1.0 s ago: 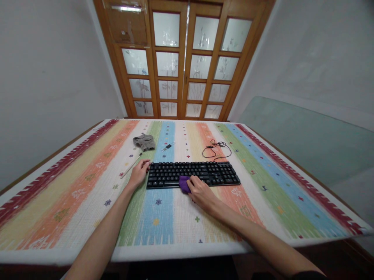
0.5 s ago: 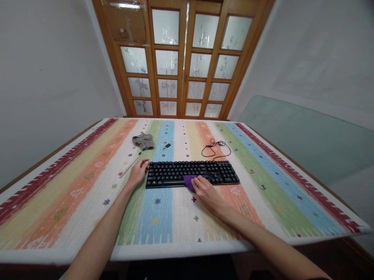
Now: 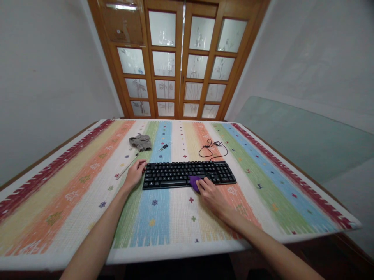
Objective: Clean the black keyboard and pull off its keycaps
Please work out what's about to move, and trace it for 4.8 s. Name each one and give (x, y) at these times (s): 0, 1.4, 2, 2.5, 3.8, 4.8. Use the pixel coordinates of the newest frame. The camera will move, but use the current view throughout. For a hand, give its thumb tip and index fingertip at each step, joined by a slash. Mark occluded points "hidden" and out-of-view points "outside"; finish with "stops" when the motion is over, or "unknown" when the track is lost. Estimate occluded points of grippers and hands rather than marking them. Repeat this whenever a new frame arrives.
purple cleaning cloth: (195, 183) (199, 186) (197, 186) (214, 182) (215, 185) (213, 177)
right hand: (203, 188)/(196, 186) (205, 188)/(195, 183) (200, 191)/(190, 185) (217, 191)/(205, 179) (221, 187)/(211, 182) (218, 176)/(210, 177)

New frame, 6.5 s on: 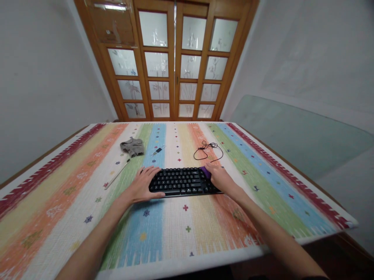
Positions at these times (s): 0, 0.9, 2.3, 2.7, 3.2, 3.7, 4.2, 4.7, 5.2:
purple cleaning cloth: (206, 173) (204, 173) (206, 169) (204, 174) (207, 163) (201, 169) (215, 169) (222, 176) (227, 189)
left hand: (163, 194)/(163, 171) (172, 200)/(171, 168) (173, 200)/(169, 169) stops
right hand: (213, 173)/(203, 168) (209, 178)/(200, 172) (211, 173)/(203, 172) (208, 181)/(202, 174) (211, 164)/(206, 164) (207, 176)/(198, 169) (219, 172)/(210, 166) (223, 188)/(211, 179) (233, 188)/(221, 187)

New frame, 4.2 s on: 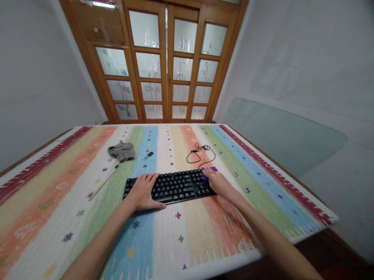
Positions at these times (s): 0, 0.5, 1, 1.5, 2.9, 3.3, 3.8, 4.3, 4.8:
purple cleaning cloth: (208, 172) (215, 179) (220, 193) (212, 174) (208, 172) (213, 180) (221, 191) (211, 175) (219, 188)
right hand: (212, 175)/(203, 169) (216, 191)/(204, 182) (226, 192)/(214, 191) (220, 180)/(206, 172) (215, 183)/(202, 173) (220, 193)/(207, 183) (231, 192)/(217, 186) (220, 180)/(210, 174) (229, 196)/(216, 186)

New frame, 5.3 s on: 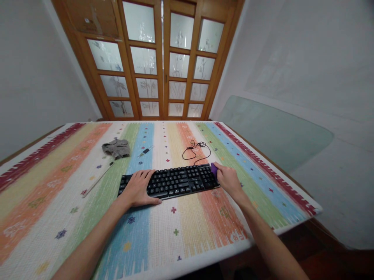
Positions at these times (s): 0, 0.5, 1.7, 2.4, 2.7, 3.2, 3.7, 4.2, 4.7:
purple cleaning cloth: (214, 170) (203, 173) (225, 181) (206, 170) (206, 170) (210, 178) (221, 191) (217, 181) (177, 173)
left hand: (160, 202)/(157, 172) (161, 202)/(156, 172) (160, 201)/(156, 172) (160, 201)/(157, 172) (161, 202)/(156, 172) (160, 202)/(157, 172) (160, 201)/(157, 172) (161, 203)/(157, 172) (146, 181)/(144, 171)
right hand: (220, 170)/(210, 166) (206, 179)/(197, 175) (233, 175)/(223, 175) (214, 176)/(203, 171) (215, 176)/(204, 172) (219, 183)/(208, 179) (228, 201)/(215, 194) (223, 179)/(211, 181) (187, 168)/(176, 170)

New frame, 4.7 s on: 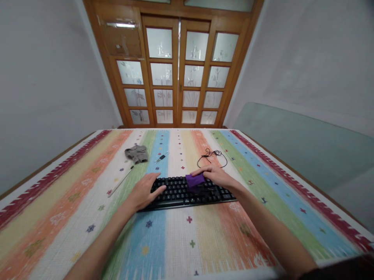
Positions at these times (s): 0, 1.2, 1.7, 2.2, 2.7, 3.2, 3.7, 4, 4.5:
purple cleaning cloth: (195, 181) (173, 156) (167, 157) (156, 155) stops
black wire keycap puller: (162, 157) (162, 157) (162, 157) (164, 158) (165, 158) (165, 160) (150, 173) (150, 175) (146, 168)
left hand: (163, 186)/(161, 176) (136, 180)/(138, 179) (137, 180)/(139, 179) (137, 180)/(139, 179) (137, 180)/(139, 179) (136, 178)/(137, 172) (144, 180)/(144, 177) (144, 181)/(143, 177) (136, 176)/(132, 166)
right hand: (204, 176)/(192, 178) (176, 155)/(174, 155) (164, 153)/(163, 152) (159, 152)/(158, 148) (167, 160)/(164, 159) (166, 163)/(165, 161) (151, 177)/(148, 174) (151, 180)/(148, 176) (148, 173)/(144, 170)

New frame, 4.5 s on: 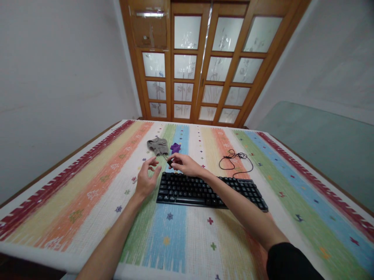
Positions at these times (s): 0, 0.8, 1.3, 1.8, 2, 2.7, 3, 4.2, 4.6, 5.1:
black wire keycap puller: (169, 161) (223, 150) (245, 157) (268, 175) (271, 181) (264, 184) (264, 189) (270, 188) (223, 167) (172, 164)
black keyboard cable: (236, 160) (239, 160) (257, 166) (276, 188) (281, 193) (287, 195) stops
left hand: (160, 167)/(156, 158) (174, 193)/(171, 172) (170, 203)/(173, 172) (170, 202)/(173, 172) (170, 201)/(174, 172) (166, 174)/(169, 167) (164, 171)/(168, 166) (160, 167)/(166, 168) (161, 168)/(166, 170) (164, 173)/(166, 172)
right hand: (171, 166)/(167, 163) (223, 154)/(224, 153) (244, 159)/(249, 159) (266, 176)/(273, 180) (268, 182)/(275, 185) (258, 183)/(257, 186) (256, 185)/(254, 191) (261, 188)/(261, 196) (212, 170)/(211, 175) (164, 158)/(164, 164)

